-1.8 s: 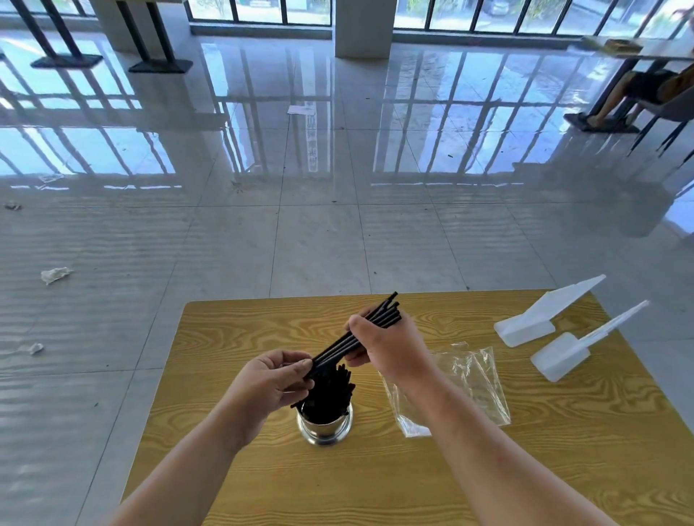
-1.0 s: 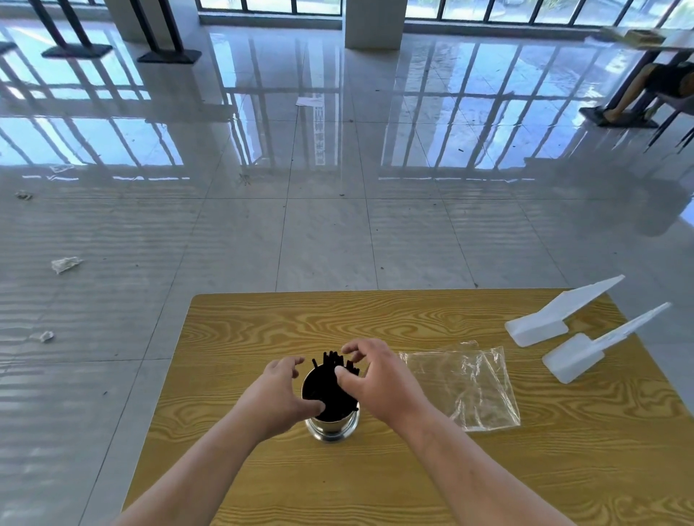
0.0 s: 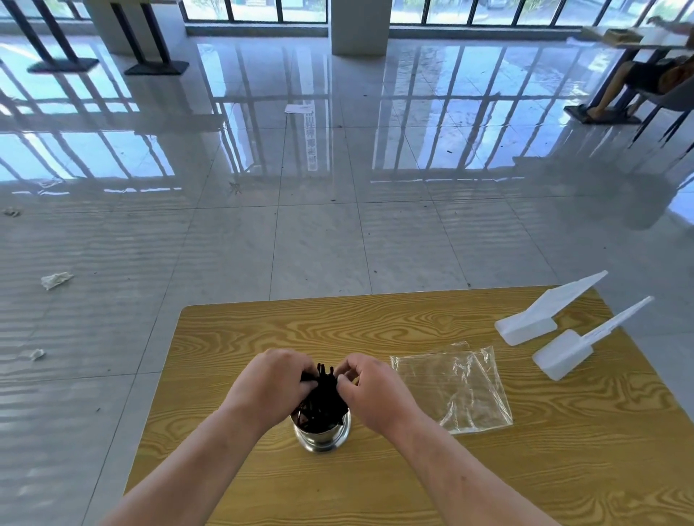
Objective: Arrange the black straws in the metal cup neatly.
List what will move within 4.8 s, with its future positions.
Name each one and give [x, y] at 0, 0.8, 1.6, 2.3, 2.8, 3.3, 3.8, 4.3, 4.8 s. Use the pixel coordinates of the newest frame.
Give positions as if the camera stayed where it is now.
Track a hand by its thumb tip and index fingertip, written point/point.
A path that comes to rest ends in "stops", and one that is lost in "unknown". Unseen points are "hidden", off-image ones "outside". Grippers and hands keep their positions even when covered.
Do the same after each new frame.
bunch of black straws: [321, 395] [282, 322] [341, 358] [318, 397] [324, 400] [331, 400] [304, 371] [308, 310] [345, 365]
left hand: [313, 381]/[315, 378] [270, 306]/[271, 289] [301, 392]/[292, 370] [318, 412]/[310, 364] [323, 412]/[329, 390] [323, 386]/[331, 385] [308, 349]/[312, 349] [269, 296]/[272, 289] [294, 375]/[291, 369]
right hand: [341, 377]/[335, 381] [359, 362]/[351, 368] [346, 320]/[342, 344] [328, 387]/[321, 379] [335, 383]/[324, 379] [354, 373]/[345, 371] [355, 365]/[343, 366] [350, 370]/[338, 356] [359, 323]/[353, 352]

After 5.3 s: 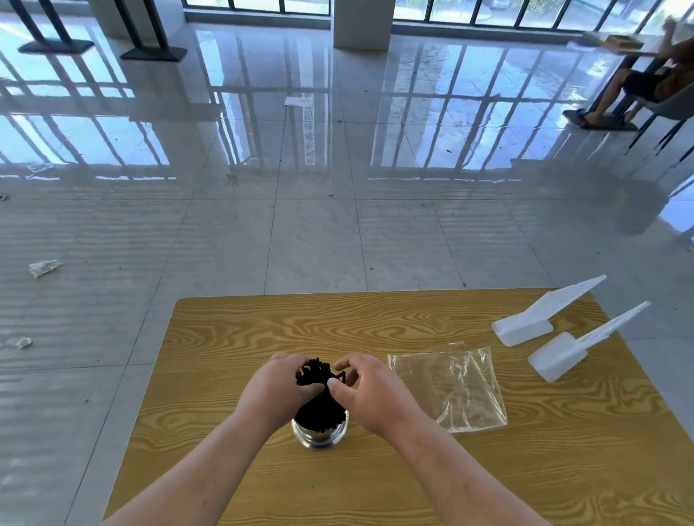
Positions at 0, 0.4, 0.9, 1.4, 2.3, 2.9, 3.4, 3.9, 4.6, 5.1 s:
bunch of black straws: [319, 395] [318, 393] [310, 365] [297, 318] [349, 357] [327, 393] [323, 395] [301, 328] [345, 359] [325, 396]
left hand: [322, 382]/[317, 362] [312, 375]/[314, 375] [304, 344]/[303, 345] [277, 299]/[277, 295] [291, 389]/[293, 372] [336, 433]/[333, 395] [317, 392]/[323, 387] [293, 311]/[288, 300] [309, 373]/[314, 375] [319, 413]/[316, 379]
right hand: [330, 377]/[332, 366] [336, 372]/[338, 367] [343, 365]/[340, 370] [367, 365]/[353, 362] [360, 321]/[356, 346] [346, 390]/[346, 392] [349, 378]/[347, 390] [373, 355]/[367, 366] [358, 324]/[347, 342] [345, 366]/[346, 359]

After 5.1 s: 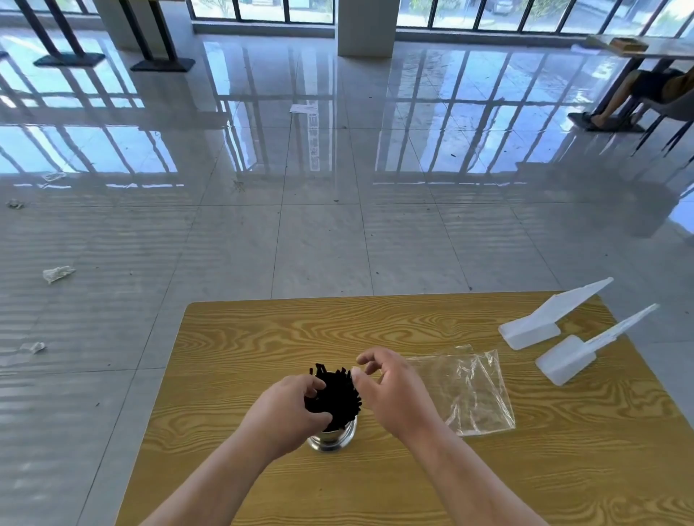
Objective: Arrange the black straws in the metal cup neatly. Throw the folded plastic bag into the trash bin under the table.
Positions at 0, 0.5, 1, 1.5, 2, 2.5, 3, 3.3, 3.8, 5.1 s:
bunch of black straws: [334, 398] [338, 396] [327, 384] [336, 317] [358, 368] [327, 393] stops
clear plastic bag: [458, 393] [458, 393] [458, 393] [458, 393] [458, 393] [458, 393] [458, 393] [458, 393] [454, 390] [510, 469]
left hand: [329, 414]/[325, 382] [339, 408]/[342, 402] [334, 368]/[335, 367] [297, 301]/[301, 291] [313, 380]/[313, 364] [334, 375]/[320, 342] [426, 379]/[407, 338] [447, 401]/[437, 356] [452, 435]/[433, 381] [482, 467]/[493, 460]
right hand: [353, 368]/[355, 361] [358, 391]/[351, 400] [370, 374]/[361, 380] [367, 385]/[356, 368] [371, 338]/[366, 353] [347, 381]/[348, 370] [427, 374]/[436, 351] [464, 392]/[473, 366] [474, 418]/[483, 388] [520, 490]/[520, 479]

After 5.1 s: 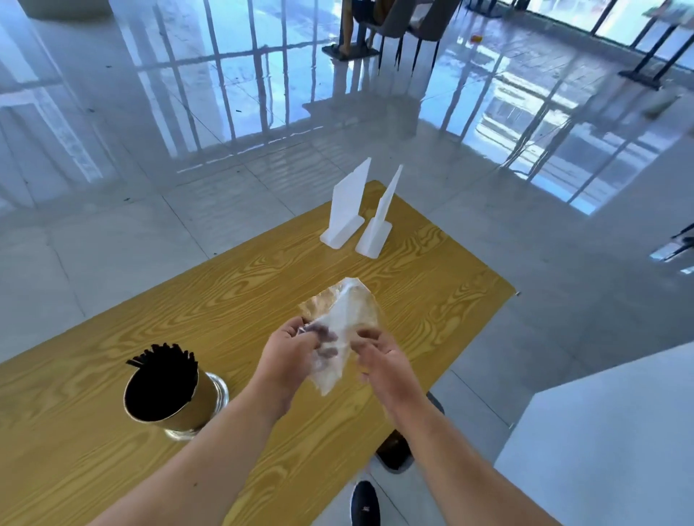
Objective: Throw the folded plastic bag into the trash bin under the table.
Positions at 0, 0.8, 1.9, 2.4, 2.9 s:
clear plastic bag: [339, 329] [484, 356] [457, 405] [425, 400] hidden
left hand: [320, 342]/[326, 331] [491, 371]/[478, 325] [453, 369]/[439, 331] [452, 369]/[437, 334] [446, 375]/[436, 336]
right hand: [349, 338]/[351, 331] [484, 345]/[466, 338] [458, 413]/[461, 398] [414, 416]/[418, 407] [399, 420]/[411, 409]

